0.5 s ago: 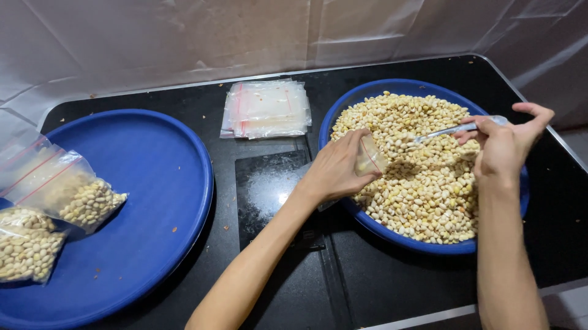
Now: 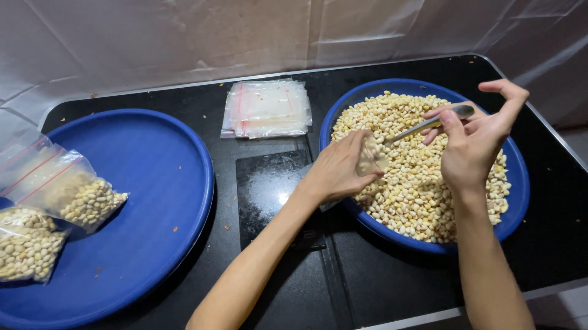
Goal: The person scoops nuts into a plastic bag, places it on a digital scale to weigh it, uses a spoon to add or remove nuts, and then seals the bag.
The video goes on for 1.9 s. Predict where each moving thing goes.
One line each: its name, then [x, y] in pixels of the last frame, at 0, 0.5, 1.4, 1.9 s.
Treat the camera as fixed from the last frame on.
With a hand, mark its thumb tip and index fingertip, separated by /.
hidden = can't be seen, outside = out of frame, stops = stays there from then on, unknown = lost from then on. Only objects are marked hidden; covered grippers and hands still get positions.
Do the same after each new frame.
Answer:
metal spoon: [420, 126] [460, 129] [451, 139] [411, 140]
right hand: [446, 104]/[479, 87] [494, 120]/[512, 95] [481, 134]/[516, 119] [434, 118]/[467, 109]

